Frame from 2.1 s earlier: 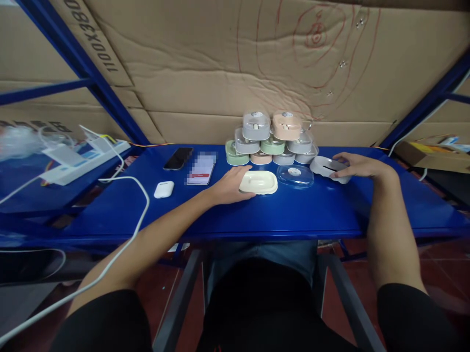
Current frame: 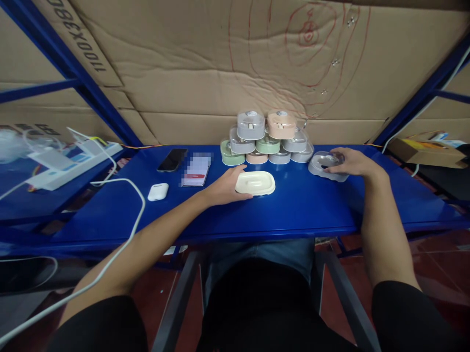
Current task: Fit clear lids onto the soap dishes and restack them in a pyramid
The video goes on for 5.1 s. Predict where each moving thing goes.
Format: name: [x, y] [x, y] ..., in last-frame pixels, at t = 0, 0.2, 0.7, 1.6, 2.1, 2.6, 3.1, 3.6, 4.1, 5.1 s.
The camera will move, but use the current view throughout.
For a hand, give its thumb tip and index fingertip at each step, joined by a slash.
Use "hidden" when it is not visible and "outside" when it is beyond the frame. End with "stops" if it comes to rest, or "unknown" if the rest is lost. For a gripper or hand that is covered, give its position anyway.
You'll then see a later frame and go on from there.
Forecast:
grey slotted soap dish tray: [328, 169] [328, 169] [326, 169] [325, 169] [312, 171] [268, 185] [265, 186] [262, 186] [262, 186] [315, 184]
clear soap dish lid: [328, 161] [328, 161] [326, 161] [324, 162] [313, 164] [270, 178] [266, 179] [263, 179] [262, 179] [315, 178]
cream soap dish base: [256, 183] [255, 183] [255, 183] [254, 182] [256, 184] [266, 198] [266, 200] [264, 200] [263, 200] hidden
left hand: [252, 197]/[248, 167] [253, 197]/[248, 167] [252, 197]/[248, 167] [252, 196]/[247, 167] [253, 199]/[249, 166] [264, 206]/[257, 163] [263, 204]/[257, 164] [261, 204]/[256, 165] [260, 205]/[258, 165] [256, 199]/[255, 168]
right hand: [324, 170]/[327, 155] [323, 171]/[325, 156] [320, 174]/[324, 155] [321, 178]/[325, 154] [311, 179]/[307, 157] [270, 199]/[262, 165] [265, 200]/[256, 170] [261, 199]/[254, 170] [261, 200]/[254, 171] [314, 192]/[302, 170]

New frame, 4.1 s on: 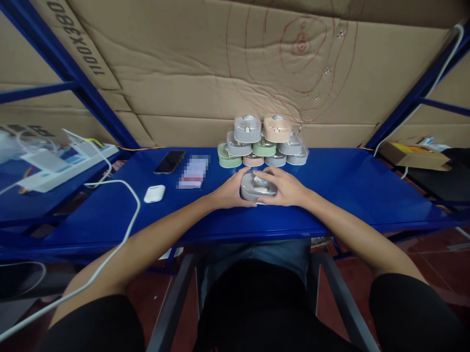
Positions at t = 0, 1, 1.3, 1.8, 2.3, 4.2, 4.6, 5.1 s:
grey slotted soap dish tray: [258, 189] [310, 187] [317, 176] [320, 176] [320, 177] [329, 162] [319, 155] [316, 154]
clear soap dish lid: [259, 182] [311, 181] [318, 170] [320, 170] [320, 171] [330, 156] [319, 150] [317, 149]
left hand: [257, 207]/[255, 167] [253, 201]/[252, 170] [253, 200]/[253, 174] [253, 198]/[253, 172] [253, 198]/[253, 173] [252, 199]/[253, 178] stops
right hand: [258, 202]/[251, 174] [310, 195]/[298, 173] [314, 184]/[312, 163] [317, 187]/[318, 161] [316, 182]/[316, 162] [320, 157]/[333, 154] [314, 161]/[324, 148] [317, 161]/[323, 148]

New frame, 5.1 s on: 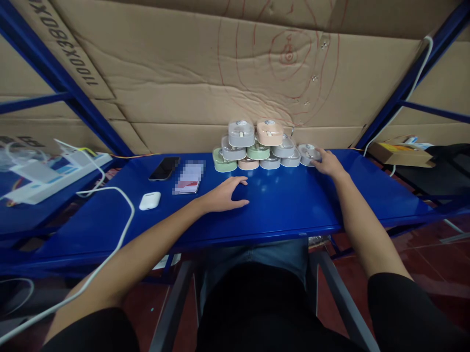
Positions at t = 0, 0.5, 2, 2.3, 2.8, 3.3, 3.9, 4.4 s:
peach slotted soap dish tray: hidden [268, 134] [251, 191] [251, 194] [251, 191] [241, 172] [233, 175] [233, 175]
clear soap dish lid: [269, 126] [268, 125] [251, 184] [258, 175] [277, 167] [279, 175] [276, 176] [275, 176]
left hand: [248, 202]/[249, 182] [248, 203]/[249, 183] [250, 208]/[246, 172] [249, 206]/[243, 169] [249, 203]/[250, 192] [241, 182]/[238, 185] [237, 180]/[230, 184] [237, 179]/[229, 184]
right hand: [310, 162]/[315, 150] [261, 142]/[277, 125] [255, 205]/[245, 176] [263, 186]/[257, 166] [277, 174]/[279, 168] [284, 188]/[276, 170] [282, 191]/[273, 170] [277, 191]/[271, 169]

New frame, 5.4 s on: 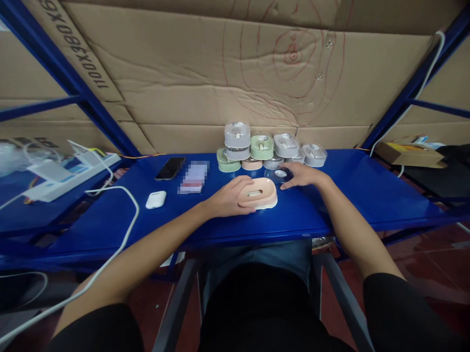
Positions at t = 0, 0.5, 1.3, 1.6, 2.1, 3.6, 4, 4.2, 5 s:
peach slotted soap dish tray: [257, 193] [258, 192] [260, 194] [260, 194] [260, 196] hidden [335, 181] [344, 171] [330, 153]
clear soap dish lid: [278, 175] [279, 175] [279, 175] [280, 172] [267, 175] hidden [336, 174] [345, 165] [331, 147]
left hand: [254, 211]/[255, 186] [254, 208]/[256, 183] [257, 210]/[259, 188] [254, 210]/[259, 191] [256, 217]/[253, 172] [252, 208]/[251, 172] [252, 206]/[252, 173] stops
right hand: [280, 190]/[276, 169] [280, 191]/[275, 169] [280, 191]/[274, 169] [279, 185]/[277, 168] [271, 190]/[261, 167] unknown

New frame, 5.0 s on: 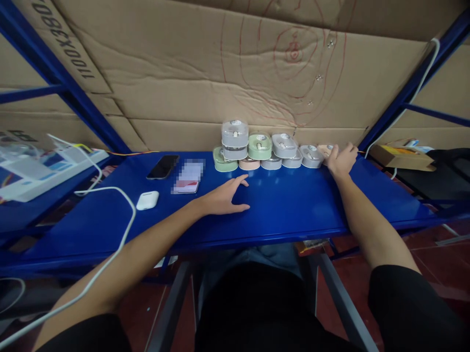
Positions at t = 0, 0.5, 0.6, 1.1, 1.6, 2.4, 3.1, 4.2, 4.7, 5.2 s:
grey slotted soap dish tray: [284, 148] [284, 147] [284, 147] [287, 146] [277, 149] [252, 192] [258, 192] [258, 191] [261, 186] [281, 169]
clear soap dish lid: [284, 141] [284, 140] [284, 140] [287, 139] [278, 140] [252, 183] [236, 168] stops
left hand: [249, 208]/[250, 176] [249, 209]/[252, 177] [249, 209]/[252, 178] [249, 208]/[253, 178] [248, 195]/[241, 165] [249, 203]/[244, 171] [239, 178]/[227, 162] stops
right hand: [335, 148]/[346, 144] [277, 151]/[297, 139] [278, 152]/[297, 138] [283, 150]/[296, 138] [284, 158]/[285, 135] [263, 209]/[249, 172] [263, 210]/[256, 190] [262, 206]/[254, 193] [262, 198]/[258, 189] [282, 176]/[289, 176]

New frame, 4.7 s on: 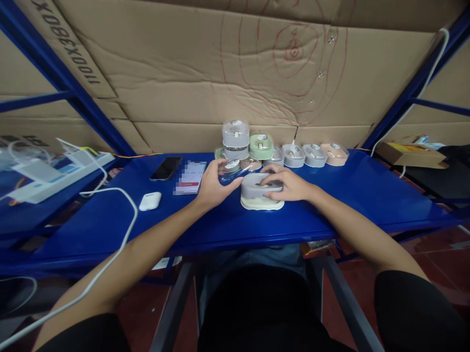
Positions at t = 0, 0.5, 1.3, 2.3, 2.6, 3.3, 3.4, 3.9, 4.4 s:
grey slotted soap dish tray: [261, 186] [282, 168] [276, 173] [261, 196] [260, 197] [254, 197] [252, 198] [257, 197] [257, 196]
clear soap dish lid: [238, 169] [239, 169] [236, 168] [237, 169] [238, 169] [239, 170] [240, 170] [254, 185] [256, 187]
left hand: [240, 178]/[228, 163] [242, 181]/[230, 163] [239, 177]/[226, 162] [239, 178]/[227, 162] [240, 179]/[228, 163] [242, 181]/[230, 164] [242, 182]/[231, 164] [253, 201]/[248, 176] [256, 207]/[253, 182]
right hand: [263, 198]/[260, 189] [283, 175]/[291, 175] [278, 182]/[285, 180] [268, 214]/[266, 194] [266, 216]/[252, 186] [258, 216]/[244, 194] [256, 220]/[243, 194] [279, 205]/[264, 168] [267, 207]/[255, 176]

